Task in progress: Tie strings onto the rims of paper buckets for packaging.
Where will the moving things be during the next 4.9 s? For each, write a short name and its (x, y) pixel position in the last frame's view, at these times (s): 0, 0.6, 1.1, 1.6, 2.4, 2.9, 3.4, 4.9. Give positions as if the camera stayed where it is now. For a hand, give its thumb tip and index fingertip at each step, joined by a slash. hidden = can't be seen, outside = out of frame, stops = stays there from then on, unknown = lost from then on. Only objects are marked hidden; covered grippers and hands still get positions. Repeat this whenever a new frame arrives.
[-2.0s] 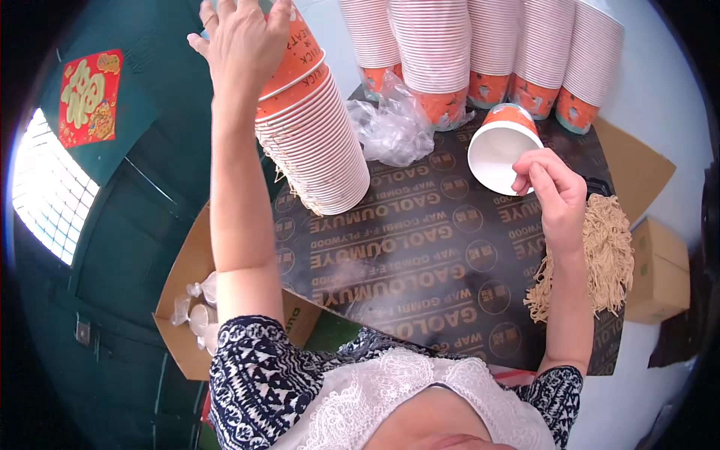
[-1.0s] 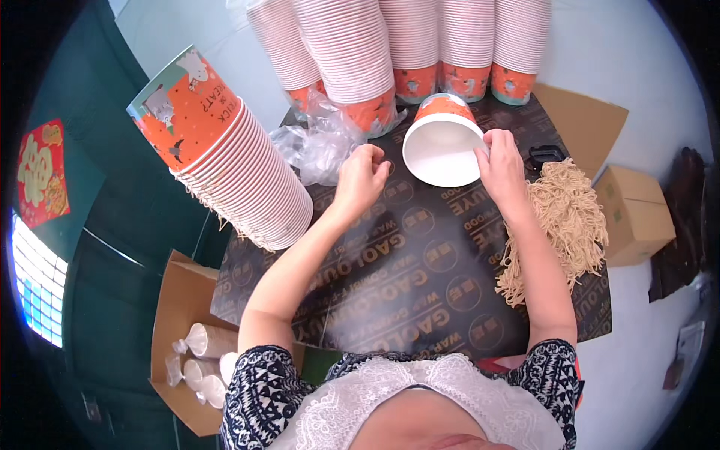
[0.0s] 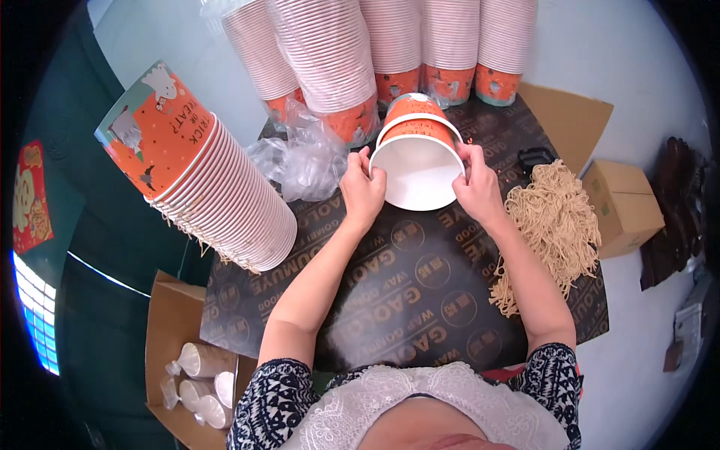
orange Halloween paper bucket: (417, 165) (405, 186) (383, 197) (372, 203) (337, 245) (331, 245) (322, 250) (321, 248)
orange Halloween paper bucket: (416, 110) (406, 140) stops
left hand: (375, 164)/(368, 159) (346, 180)/(344, 135) (350, 216)/(315, 147) (352, 227)/(307, 152) (389, 230)/(397, 222) (393, 230)/(394, 226) (386, 230)/(391, 234) (379, 230)/(385, 235)
right hand: (463, 172)/(461, 149) (451, 160)/(444, 158) (446, 162)/(429, 167) (433, 180)/(426, 181) (412, 207)/(413, 204) (405, 221)/(405, 218) (399, 230)/(399, 227) (392, 233)/(393, 229)

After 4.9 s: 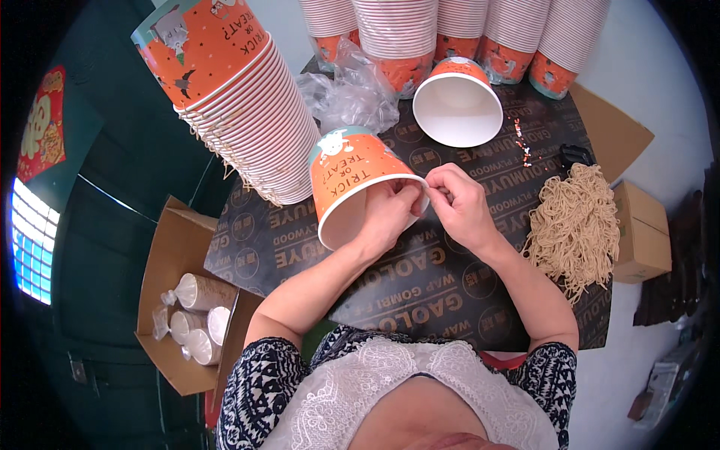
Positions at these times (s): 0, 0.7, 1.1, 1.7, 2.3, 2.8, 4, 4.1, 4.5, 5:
orange Halloween paper bucket: (363, 187) (367, 185) (378, 184) (398, 189) (377, 196) (366, 191) (374, 192) (374, 192) (376, 181) (389, 174)
tan twine string: hidden hidden hidden hidden hidden hidden hidden hidden (492, 264) (465, 255)
left hand: (417, 184)/(422, 191) (426, 186)/(432, 194) (424, 189)/(436, 194) (420, 233)/(432, 216) (337, 198)/(339, 145) (308, 160)/(306, 164) (293, 184)/(292, 183) (293, 193)/(295, 181) (350, 235)/(359, 223) (372, 227)/(374, 259)
right hand: (431, 190)/(433, 185) (439, 188)/(438, 183) (438, 191)/(443, 186) (522, 133)/(522, 130) (530, 234)/(530, 234) (522, 237)/(524, 238) (524, 245)/(525, 243) (520, 243)/(521, 241) (425, 316)/(428, 308) (434, 251)/(437, 249)

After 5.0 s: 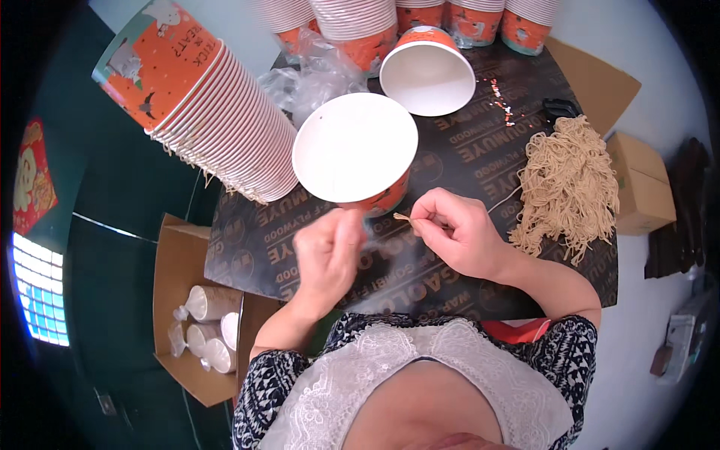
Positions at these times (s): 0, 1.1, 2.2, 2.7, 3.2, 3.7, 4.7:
tan twine string: (450, 225) (445, 226) (443, 206) (440, 203) (440, 200) (438, 186) (438, 156)
left hand: (347, 209)/(357, 241) (375, 223)/(375, 225) (341, 198)/(339, 201) (354, 175)/(357, 149) (385, 182)/(388, 183) (387, 172)/(384, 180) (419, 177)/(419, 172)
right hand: (418, 224)/(420, 222) (412, 225)/(418, 228) (407, 193)/(413, 197) (403, 189)/(410, 192) (402, 189)/(411, 187) (417, 177)/(410, 164) (421, 147)/(415, 140)

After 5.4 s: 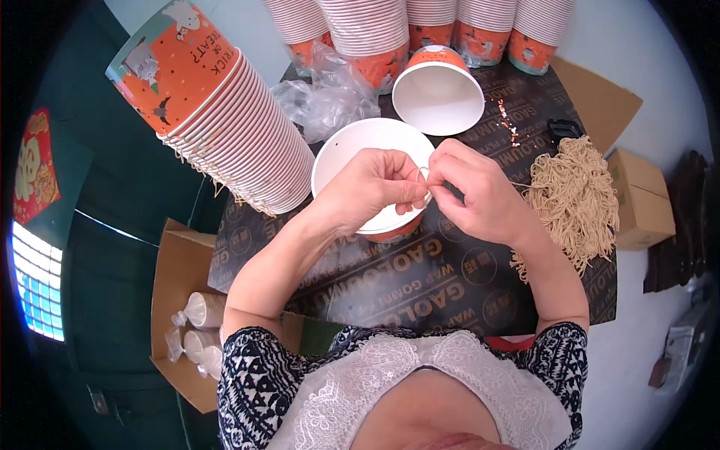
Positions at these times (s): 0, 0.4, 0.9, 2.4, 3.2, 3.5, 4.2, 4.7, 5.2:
orange Halloween paper bucket: (372, 179) (370, 177) (372, 173) (380, 166) (369, 162) stops
tan twine string: (436, 182) (432, 185) (428, 177) (423, 180) (427, 177) (422, 177) (413, 179) stops
left hand: (423, 193)/(419, 194) (420, 196)/(412, 190) (412, 194)/(411, 187) (397, 173)/(393, 177) (398, 170)/(395, 169) (395, 166)/(389, 170) (390, 174)/(389, 169) (402, 178)/(397, 172) (401, 186)/(395, 177)
right hand: (442, 191)/(444, 185) (434, 194)/(441, 190) (432, 178)/(423, 167) (440, 205)/(442, 202) (445, 182)/(439, 171) (430, 199)/(434, 176) (419, 183)/(423, 176) (415, 177)/(417, 174) (413, 177)/(415, 183)

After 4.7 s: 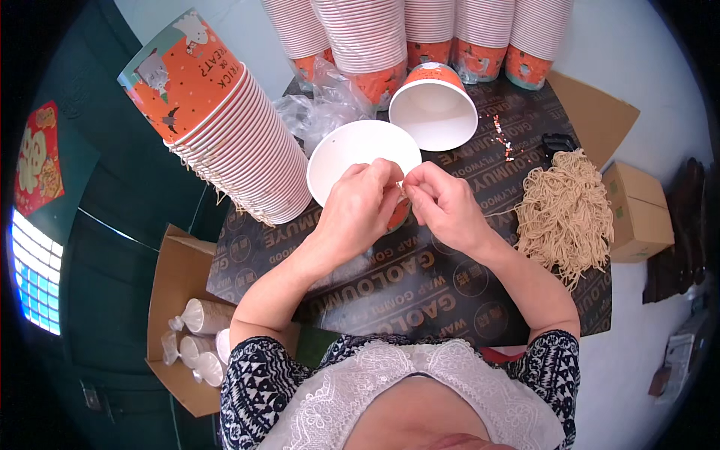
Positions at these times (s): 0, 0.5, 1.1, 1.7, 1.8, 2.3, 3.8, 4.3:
orange Halloween paper bucket: (366, 175) (366, 175) (366, 175) (365, 175) (366, 176) (357, 180) (400, 181) (398, 179)
tan twine string: (407, 187) (408, 190) (412, 195) (433, 189) (436, 191) (452, 158) (443, 178) (439, 160)
left hand: (397, 191)/(392, 186) (396, 199)/(390, 191) (392, 196)/(388, 194) (354, 185)/(367, 185) (319, 180)/(344, 173) (364, 200)/(353, 199) (403, 240)/(397, 238) (355, 221)/(359, 201)
right hand: (410, 191)/(411, 188) (407, 191)/(409, 196) (425, 193)/(424, 190) (454, 185)/(449, 180) (464, 188)/(461, 186) (478, 182)/(476, 197) (433, 234)/(430, 226) (440, 212)/(446, 206)

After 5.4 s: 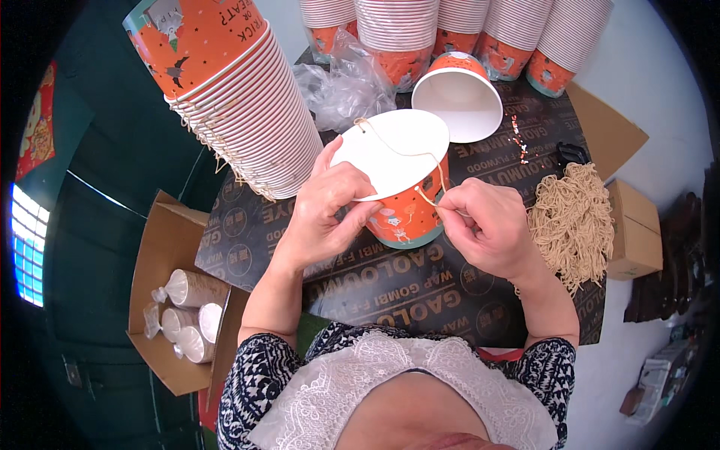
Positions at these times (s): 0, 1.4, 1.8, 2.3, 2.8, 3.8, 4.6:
orange Halloween paper bucket: (393, 175) (399, 187) (400, 186) (408, 183) (406, 182) (386, 190) (392, 191)
tan twine string: (432, 157) (453, 184) (451, 180) (460, 182) (455, 178) (452, 178) (422, 189)
left hand: (377, 203)/(367, 204) (408, 227)/(422, 214) (414, 227)/(411, 225) (418, 222)/(423, 212) (422, 222)/(411, 226) (440, 204)/(435, 210) (446, 209)/(442, 207)
right hand: (446, 209)/(453, 210) (439, 234)/(440, 226) (443, 233)/(450, 222) (448, 230)/(457, 219) (450, 222)/(462, 214) (466, 213)/(464, 203) (474, 182)/(475, 177)

